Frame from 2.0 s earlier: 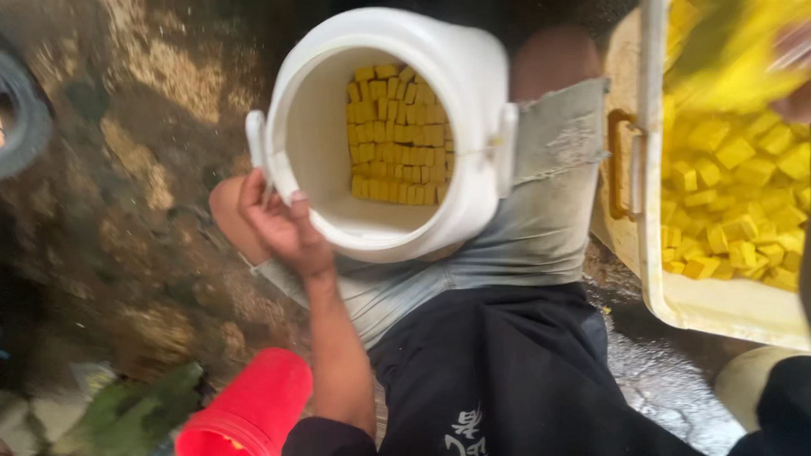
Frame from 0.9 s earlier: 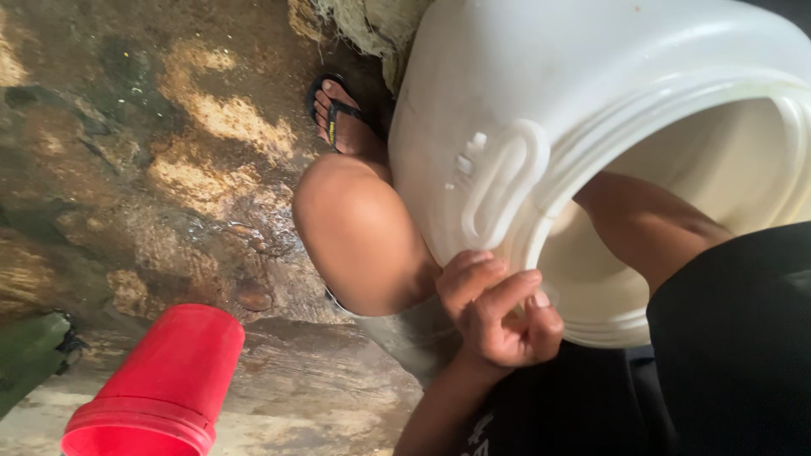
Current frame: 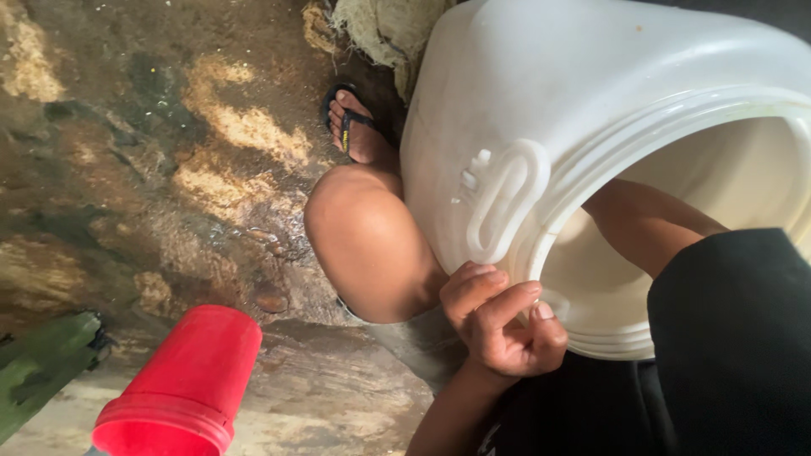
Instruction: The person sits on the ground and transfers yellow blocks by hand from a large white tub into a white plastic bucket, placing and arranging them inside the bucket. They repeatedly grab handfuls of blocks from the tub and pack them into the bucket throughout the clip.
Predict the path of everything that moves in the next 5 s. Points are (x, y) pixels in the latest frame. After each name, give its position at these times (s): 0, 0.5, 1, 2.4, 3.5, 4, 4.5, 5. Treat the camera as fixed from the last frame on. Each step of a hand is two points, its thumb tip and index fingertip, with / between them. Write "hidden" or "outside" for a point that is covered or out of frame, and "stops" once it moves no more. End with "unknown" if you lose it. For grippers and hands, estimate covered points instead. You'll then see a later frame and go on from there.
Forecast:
white plastic bucket: (615, 171) (601, 187) (604, 202) (618, 199) (623, 200) (628, 202) stops
left hand: (539, 308)/(529, 288) (485, 288)/(453, 257) (540, 301)/(519, 273) (589, 262)/(585, 232) (600, 261)/(588, 230) (604, 261)/(594, 231) stops
right hand: (506, 139)/(499, 119) (483, 167)/(483, 151) unknown

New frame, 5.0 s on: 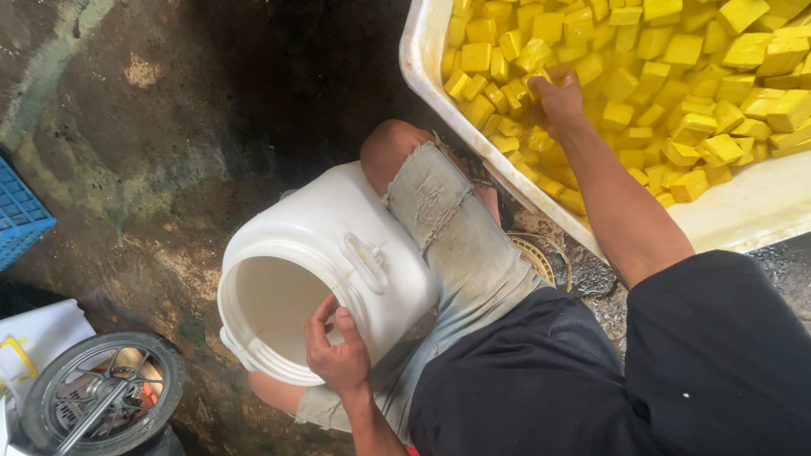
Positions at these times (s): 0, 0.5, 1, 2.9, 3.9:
white plastic bucket: (327, 271) (327, 272) (326, 271) (313, 279) (273, 288)
handful of yellow blocks: (537, 76) (537, 73) (535, 80) (354, 165) hidden
left hand: (341, 308)/(332, 296) (341, 308)/(331, 296) (341, 308)/(332, 296) (287, 373)/(268, 366) (303, 365)/(286, 357)
right hand: (527, 75)/(544, 68) (523, 72)/(546, 66) (512, 89)/(542, 68) (353, 204)/(303, 152) (426, 271)/(409, 271)

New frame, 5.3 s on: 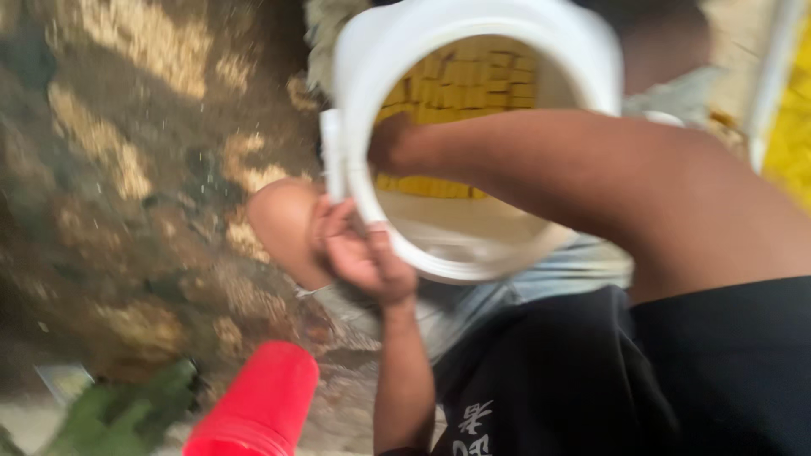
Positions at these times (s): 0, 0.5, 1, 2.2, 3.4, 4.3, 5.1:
white plastic bucket: (475, 133) (475, 141) (560, 145) (552, 128) (539, 132) (529, 128) (527, 136)
handful of yellow blocks: hidden hidden hidden outside (755, 67) (744, 14) (733, 0)
left hand: (377, 227)/(347, 204) (390, 215)/(357, 194) (568, 202)/(574, 146) (558, 195)/(562, 140) (554, 195)/(555, 140) stops
right hand: (380, 167)/(386, 163) (809, 118)/outside (709, 186)/(719, 168) (794, 75)/outside (737, 60)/(763, 68) (704, 43)/(763, 5) (697, 36)/outside

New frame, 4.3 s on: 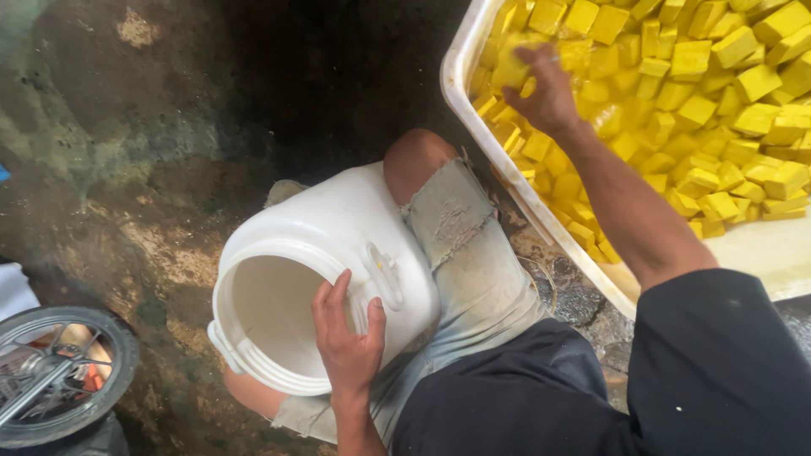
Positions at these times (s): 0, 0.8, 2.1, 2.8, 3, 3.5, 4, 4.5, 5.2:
white plastic bucket: (324, 276) (323, 283) (309, 297) (305, 291) (308, 290) (314, 287) (311, 285) (332, 283) (338, 277)
handful of yellow blocks: (514, 63) (499, 61) (343, 308) hidden hidden hidden hidden hidden hidden
left hand: (375, 303)/(344, 275) (374, 305)/(342, 276) (288, 381)/(260, 372) (290, 393)/(271, 380) (289, 393)/(271, 380) (288, 394)/(272, 379) (286, 391)/(271, 376) (291, 380)/(263, 370) (375, 258)/(374, 240)
right hand: (506, 93)/(519, 53) (500, 90)/(499, 34) (375, 308)/(341, 304) (387, 302)/(366, 295) (380, 307)/(361, 300) (375, 313)/(364, 307) (375, 311)/(371, 305) (343, 338)/(346, 326) (585, 188)/(592, 179)

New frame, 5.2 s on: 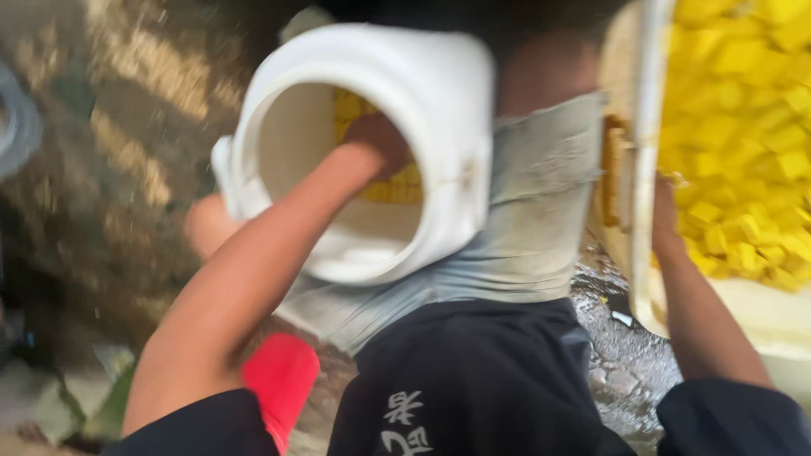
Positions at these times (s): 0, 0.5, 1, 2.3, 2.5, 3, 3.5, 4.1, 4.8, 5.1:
white plastic bucket: (359, 152) (327, 161) (326, 162) (351, 161) (350, 155) (353, 146) (357, 142) (363, 141) (358, 144) (339, 138)
left hand: (411, 150)/(413, 131) (388, 155)/(388, 140) (386, 164)/(386, 145) (265, 152)/(239, 110) (252, 191)/(218, 149) (264, 217)/(245, 179) (271, 225)/(255, 192) (272, 224)/(257, 191) (237, 212)/(215, 188) (221, 177)/(174, 155)
right hand: (626, 181)/(634, 176) (589, 195)/(616, 186) (579, 206)/(584, 199) (709, 143)/(726, 111) (637, 149)/(638, 93) (344, 157)/(341, 147) (336, 183)/(336, 177) (346, 179)/(345, 172) (324, 177)/(317, 165) (525, 214)/(526, 176)

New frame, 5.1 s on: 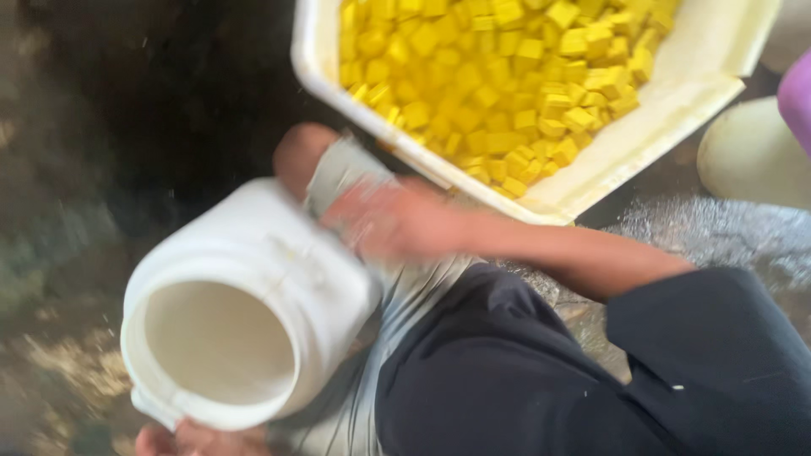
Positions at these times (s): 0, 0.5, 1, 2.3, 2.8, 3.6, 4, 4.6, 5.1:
white plastic bucket: (247, 304) (268, 269) (275, 256) (278, 254) (276, 258) (271, 262) (270, 259) (268, 262) (241, 300)
handful of yellow blocks: hidden (629, 67) (625, 44) (608, 21) outside (587, 11) outside outside outside
left hand: (172, 408)/(133, 422) (311, 262)/(257, 233) (321, 251)/(272, 216) (324, 245)/(284, 217) (325, 246)/(285, 218) (329, 245)/(291, 216) (331, 245)/(294, 216) (332, 244)/(297, 215) (299, 234)/(249, 205)
right hand: (374, 240)/(347, 218) (611, 78)/(640, 66) (603, 64)/(635, 44) (591, 32)/(618, 9) (606, 22)/outside (563, 40)/outside (592, 5)/outside (556, 5)/outside (398, 11)/outside

